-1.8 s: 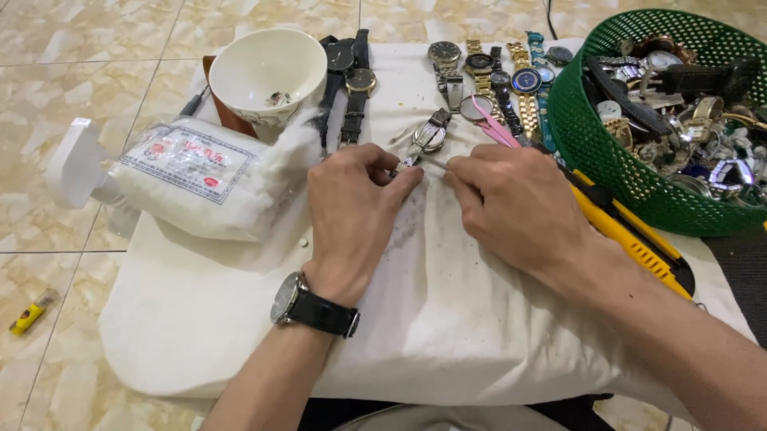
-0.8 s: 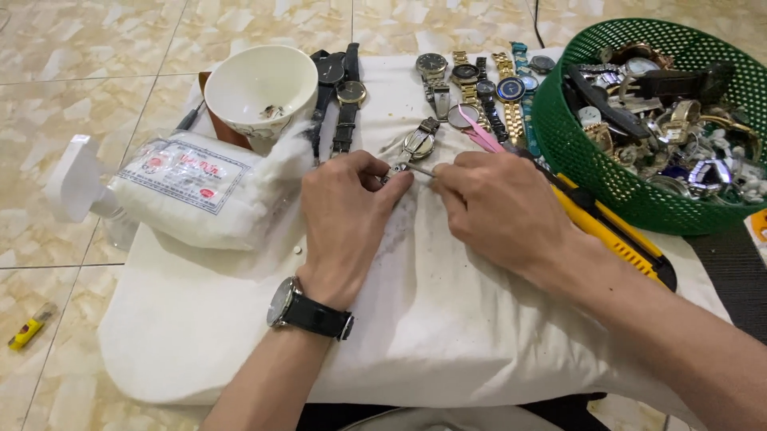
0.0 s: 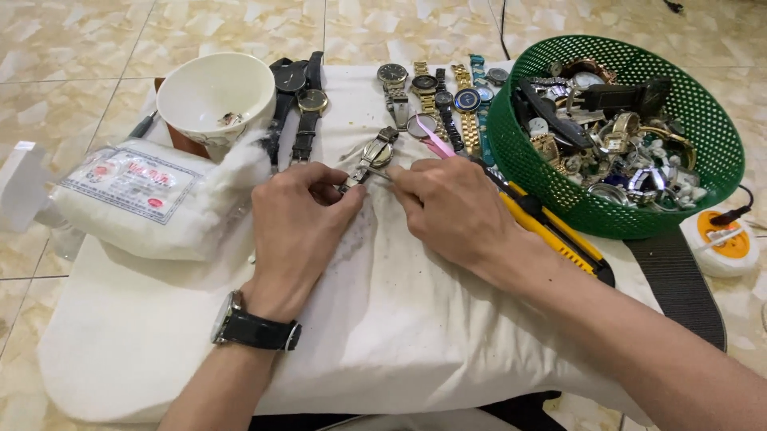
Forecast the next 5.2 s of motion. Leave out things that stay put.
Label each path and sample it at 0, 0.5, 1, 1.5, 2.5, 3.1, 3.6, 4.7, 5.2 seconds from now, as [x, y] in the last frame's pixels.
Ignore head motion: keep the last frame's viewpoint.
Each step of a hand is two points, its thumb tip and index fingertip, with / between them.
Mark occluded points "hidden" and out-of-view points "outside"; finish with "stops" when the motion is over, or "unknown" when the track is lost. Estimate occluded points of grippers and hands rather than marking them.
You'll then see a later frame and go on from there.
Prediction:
thin metal hand tool: [391, 177] [395, 182] [394, 174] [387, 185] [387, 189] [386, 196] [377, 191] [385, 188] [390, 183]
left hand: [359, 188]/[342, 178] [360, 189]/[344, 182] [359, 189]/[345, 181] [360, 187]/[346, 181] [356, 191]/[338, 186] [357, 189]/[338, 183] [357, 191]/[341, 185] [356, 193]/[305, 164] [363, 186]/[313, 143]
right hand: [400, 189]/[398, 189] [402, 193]/[402, 191] [402, 185]/[394, 177] [395, 196]/[391, 193] [398, 200]/[389, 190] [398, 209]/[389, 199] [387, 205]/[379, 197] [393, 202]/[393, 199] [402, 198]/[399, 194]

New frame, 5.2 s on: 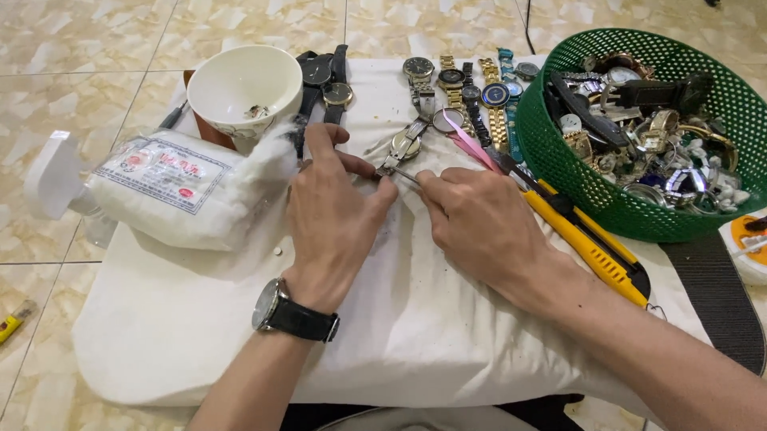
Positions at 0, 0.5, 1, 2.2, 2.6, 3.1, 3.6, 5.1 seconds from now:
left hand: [388, 182]/[340, 137] [388, 175]/[342, 130] [388, 177]/[339, 121] [390, 175]/[329, 108] [390, 176]/[334, 111] stops

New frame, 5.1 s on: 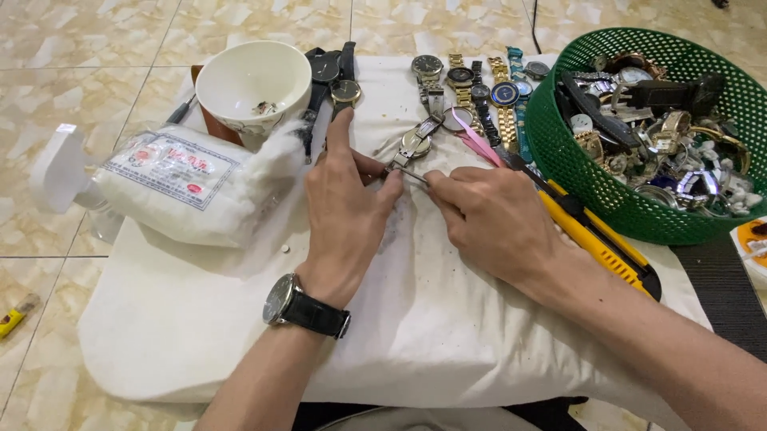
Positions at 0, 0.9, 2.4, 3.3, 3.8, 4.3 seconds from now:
right hand: [439, 197]/[436, 191] [430, 188]/[423, 178] [448, 201]/[431, 177] [441, 197]/[434, 189] [438, 192]/[429, 181] [439, 195]/[434, 187]

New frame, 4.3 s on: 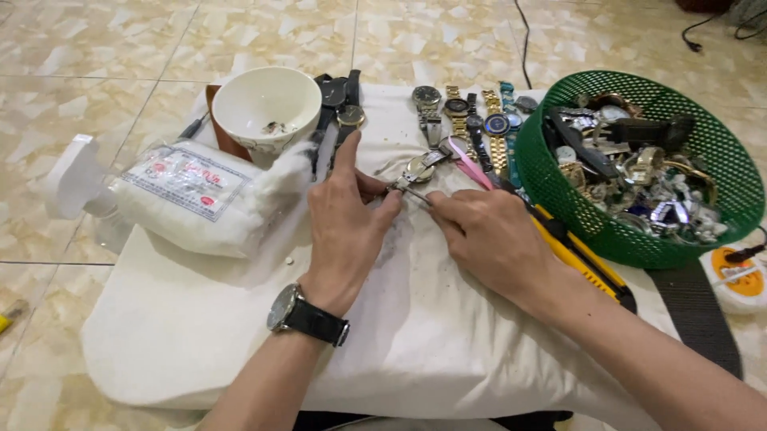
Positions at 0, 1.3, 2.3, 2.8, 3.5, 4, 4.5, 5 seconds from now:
thin metal hand tool: [427, 200] [422, 197] [425, 198] [425, 200] [443, 193] [430, 197] [441, 193] [437, 196]
left hand: [397, 193]/[357, 125] [398, 195]/[361, 125] [395, 197]/[360, 131] [395, 193]/[360, 127] [410, 188]/[384, 126] [407, 192]/[377, 138] [402, 184]/[367, 132] [400, 185]/[374, 136]
right hand: [437, 214]/[432, 206] [438, 213]/[424, 191] [432, 209]/[427, 197] [434, 212]/[427, 204] [447, 203]/[441, 184] [435, 209]/[430, 198] [446, 205]/[443, 189] [441, 209]/[438, 193]

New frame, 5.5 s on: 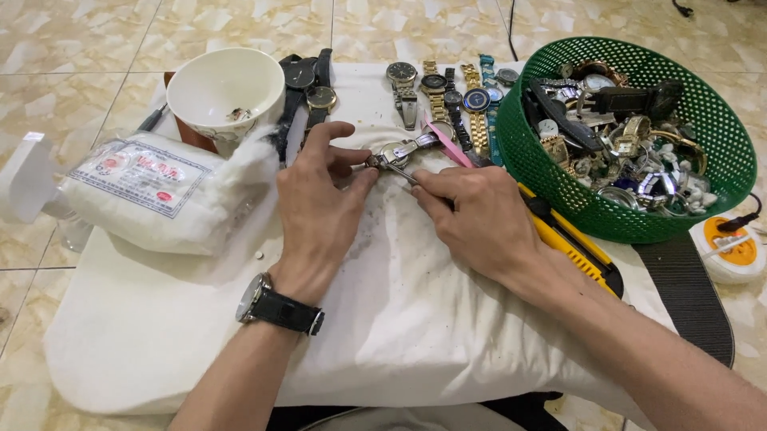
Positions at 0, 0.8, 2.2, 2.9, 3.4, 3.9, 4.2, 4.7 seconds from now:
thin metal hand tool: [412, 178] [401, 177] [393, 184] stops
left hand: [372, 171]/[349, 132] [366, 173]/[345, 135] [364, 174]/[331, 126] [364, 176]/[331, 128] [364, 176]/[325, 125] [358, 178]/[318, 125] stops
right hand: [416, 192]/[412, 171] [408, 190]/[406, 176] [396, 196]/[393, 178] [395, 196]/[392, 178] [397, 196]/[394, 181] [392, 189]/[385, 175] [392, 191]/[386, 179] [399, 196]/[389, 183]

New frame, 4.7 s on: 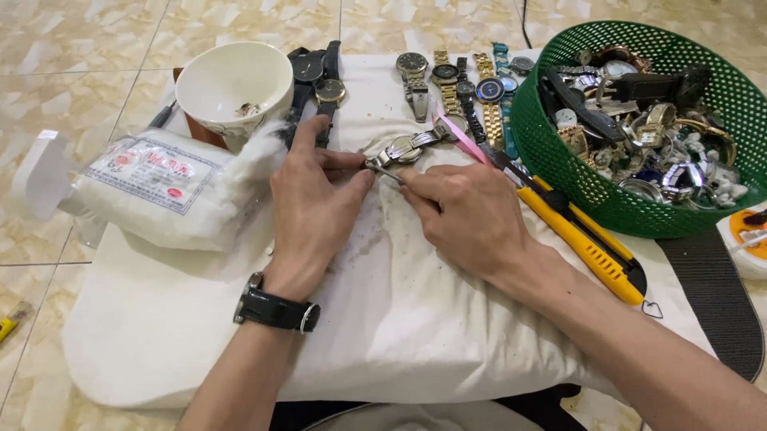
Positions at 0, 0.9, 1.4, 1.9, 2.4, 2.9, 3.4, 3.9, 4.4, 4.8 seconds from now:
thin metal hand tool: [399, 177] [399, 174] [400, 176] [404, 178] [401, 175] [401, 177] [398, 176] [403, 180] [407, 173] [416, 175]
left hand: [368, 173]/[325, 115] [369, 174]/[322, 112] [370, 173]/[322, 112] [371, 174]/[311, 105] [371, 176]/[311, 104] [373, 173]/[326, 101] [373, 172]/[333, 105] [373, 168]/[334, 104] [368, 165]/[339, 108] [370, 167]/[339, 112]
right hand: [411, 191]/[400, 178] [406, 186]/[400, 178] [409, 190]/[402, 176] [414, 193]/[407, 176] [411, 188]/[405, 182] [415, 195]/[407, 181] [408, 191]/[403, 181] [409, 195]/[408, 177] [416, 182]/[414, 173] [416, 185]/[413, 165]

